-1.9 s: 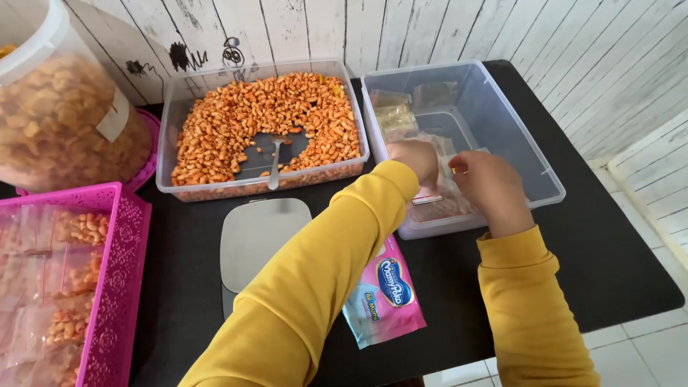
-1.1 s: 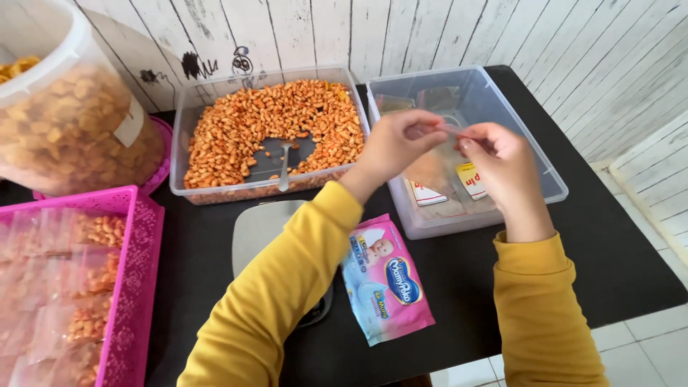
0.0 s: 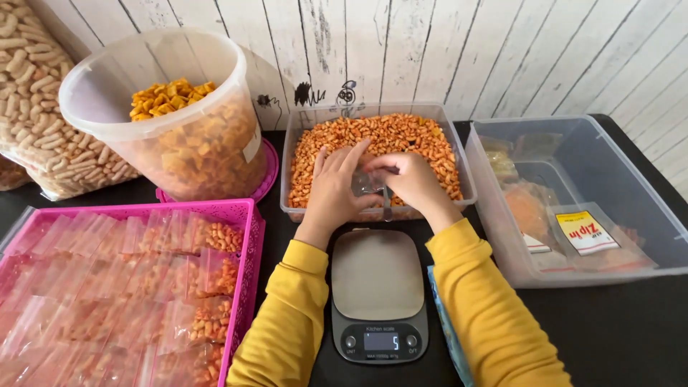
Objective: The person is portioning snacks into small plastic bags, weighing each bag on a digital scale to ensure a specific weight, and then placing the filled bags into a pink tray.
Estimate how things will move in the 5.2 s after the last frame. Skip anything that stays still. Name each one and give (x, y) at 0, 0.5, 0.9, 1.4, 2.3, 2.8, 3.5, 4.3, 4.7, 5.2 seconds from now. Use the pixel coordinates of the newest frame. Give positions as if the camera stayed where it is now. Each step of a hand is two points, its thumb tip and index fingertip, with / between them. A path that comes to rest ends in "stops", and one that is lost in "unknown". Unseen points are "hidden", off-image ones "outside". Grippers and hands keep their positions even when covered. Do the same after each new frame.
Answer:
metal spoon: (387, 200) (387, 200) (408, 156) (407, 170) (409, 143) (387, 151) (408, 159) (409, 158) (391, 151) (400, 155)
small clear zip bag: (368, 181) (343, 167) (339, 165) (344, 166) (352, 174) (352, 172) (343, 171) (337, 168) (350, 174) (339, 167)
left hand: (382, 205)/(368, 139) (368, 177)/(345, 143) (362, 175)/(339, 141) (363, 179)/(344, 143) (371, 191)/(358, 153) (370, 188)/(358, 150) (361, 174)/(348, 149) (355, 171)/(340, 147) (366, 187)/(352, 148) (361, 174)/(342, 145)
right hand: (373, 174)/(364, 166) (397, 190)/(380, 186) (407, 152)/(405, 151) (408, 162)/(404, 170) (420, 135)/(410, 139) (385, 151)/(377, 151) (419, 149)/(413, 151) (421, 147)/(415, 152) (392, 146)/(386, 149) (413, 143)/(403, 150)

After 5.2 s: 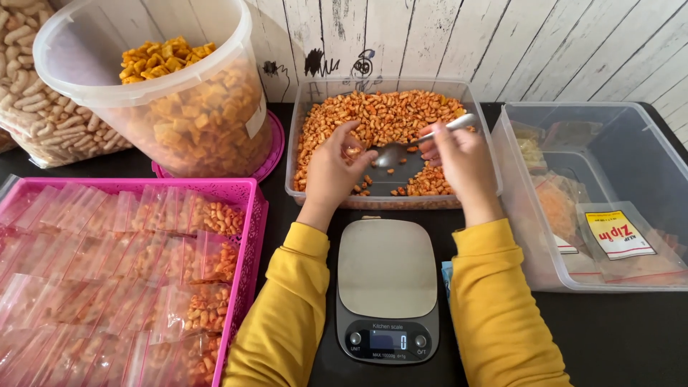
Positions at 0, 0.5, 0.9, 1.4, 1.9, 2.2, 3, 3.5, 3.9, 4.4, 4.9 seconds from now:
metal spoon: (423, 139) (404, 158) (410, 162) (442, 132) (391, 142) (419, 124) (400, 183) stops
small clear zip bag: (353, 148) (351, 150) (350, 151) (347, 149) (356, 157) (356, 153) (365, 204) (399, 270) (398, 281) (390, 278) (390, 278)
left hand: (377, 157)/(357, 124) (378, 157)/(357, 124) (376, 157)/(357, 124) (370, 150)/(352, 122) (383, 167)/(364, 122) (378, 162)/(359, 119) (354, 178)/(377, 131) (406, 251)/(406, 223) (383, 253)/(379, 247) (345, 232)/(334, 216) (344, 232)/(335, 218)
right hand: (439, 125)/(426, 133) (418, 144)/(412, 148) (424, 144)/(421, 151) (468, 118)/(457, 122) (400, 136)/(395, 136) (442, 119)/(433, 115) (394, 218)/(398, 191) (414, 243)/(414, 237) (410, 252)/(410, 249) (439, 245)/(433, 231) (437, 245)/(431, 233)

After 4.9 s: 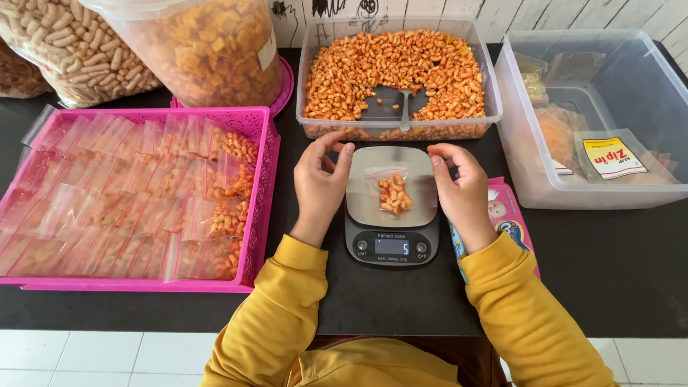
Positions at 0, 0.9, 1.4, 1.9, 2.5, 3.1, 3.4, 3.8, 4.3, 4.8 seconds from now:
small clear zip bag: (391, 190) (355, 194) (217, 128) (232, 136) (229, 138) stops
left hand: (349, 145)/(341, 133) (348, 192)/(346, 190) (201, 132)/(196, 130) (223, 136)/(219, 142) (218, 140)/(213, 141) (321, 89)/(312, 78) (528, 112)/(522, 100) (542, 130)/(541, 132) (538, 135)/(538, 137) (540, 135)/(541, 138)
right hand: (435, 157)/(429, 146) (358, 193)/(355, 180) (212, 111)/(206, 111) (246, 149)/(246, 134) (249, 140)/(255, 136) (358, 126)/(360, 118) (552, 122)/(557, 115) (587, 154)/(573, 151) stops

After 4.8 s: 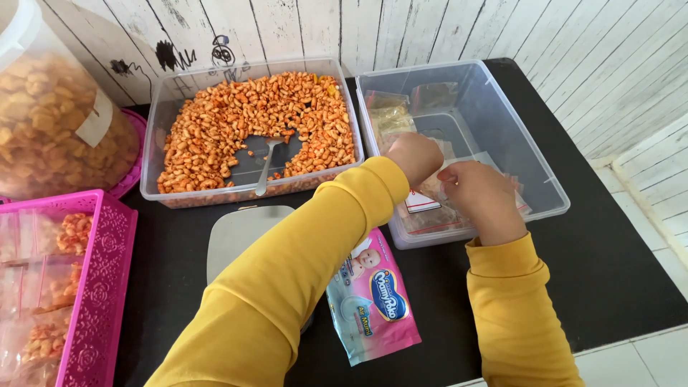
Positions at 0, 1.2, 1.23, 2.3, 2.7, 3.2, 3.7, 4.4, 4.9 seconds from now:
metal spoon: (265, 168) (265, 168) (265, 168) (265, 168) (265, 168) (298, 96) (273, 123) (287, 93) (243, 88)
small clear zip bag: hidden (403, 118) (398, 117) (212, 140) (197, 138) (183, 134) (191, 137) (199, 135) (198, 139)
left hand: (414, 166)/(417, 169) (386, 124)/(383, 99) (377, 122)/(372, 96) (231, 148)/(195, 105) (223, 144)/(197, 114) (216, 136)/(184, 110) (220, 140)/(191, 112) (228, 143)/(192, 110) (228, 145)/(193, 110)
right hand: (449, 182)/(441, 179) (419, 142)/(421, 132) (410, 144)/(412, 134) (213, 136)/(205, 122) (253, 134)/(234, 133) (286, 92)/(292, 98) (271, 120)/(269, 121) (289, 79)/(284, 85) (240, 78)/(238, 81)

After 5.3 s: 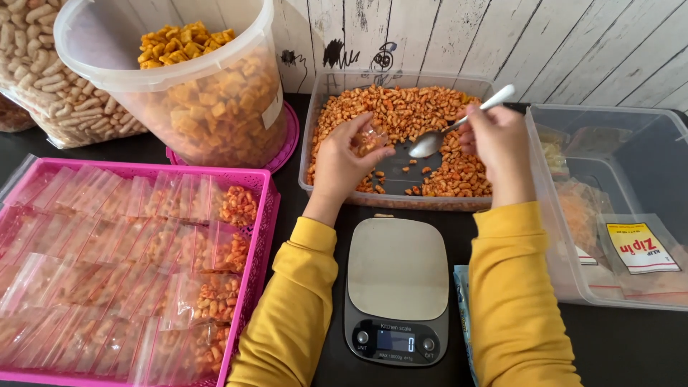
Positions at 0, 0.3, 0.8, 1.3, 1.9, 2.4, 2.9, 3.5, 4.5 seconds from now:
metal spoon: (460, 121) (418, 142) (429, 140) (443, 110) (435, 104) (448, 125) (422, 157) (462, 104) (424, 109)
right hand: (473, 107)/(466, 113) (431, 133)/(424, 136) (440, 127)/(434, 135) (458, 97)/(446, 103) (455, 94)/(443, 95) (466, 112)/(459, 118) (428, 141)/(427, 149) (483, 86)/(471, 96) (439, 94)/(428, 102)

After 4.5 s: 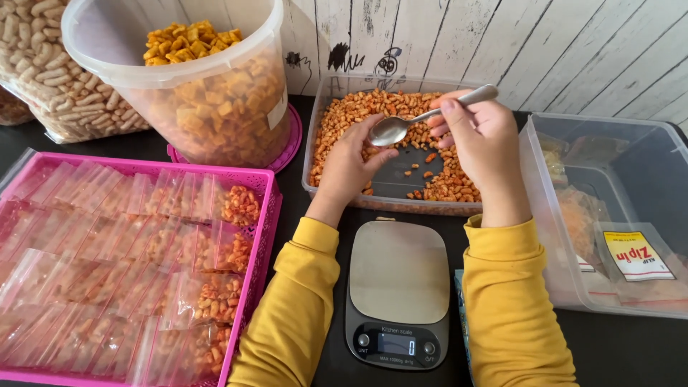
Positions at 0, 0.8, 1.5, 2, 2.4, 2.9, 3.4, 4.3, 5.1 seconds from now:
metal spoon: (430, 114) (419, 187) stops
small clear zip bag: (371, 147) (379, 173) (401, 280) (394, 279) (394, 279) (394, 299) (250, 288) (240, 206) (235, 212)
left hand: (399, 155)/(382, 113) (366, 143)/(395, 125) (395, 253)/(395, 243) (367, 235)/(361, 219) (365, 235)/(360, 220) (401, 297)/(391, 259) (231, 320)/(228, 317) (229, 203)/(226, 200) (420, 201)/(400, 178)
right hand: (446, 99)/(435, 107) (399, 214)/(415, 182) (424, 258)/(423, 251) (436, 257)/(440, 236) (435, 256)/(433, 243) (412, 278)/(421, 267) (265, 267)/(260, 273) (256, 206)/(267, 199) (452, 228)/(453, 219)

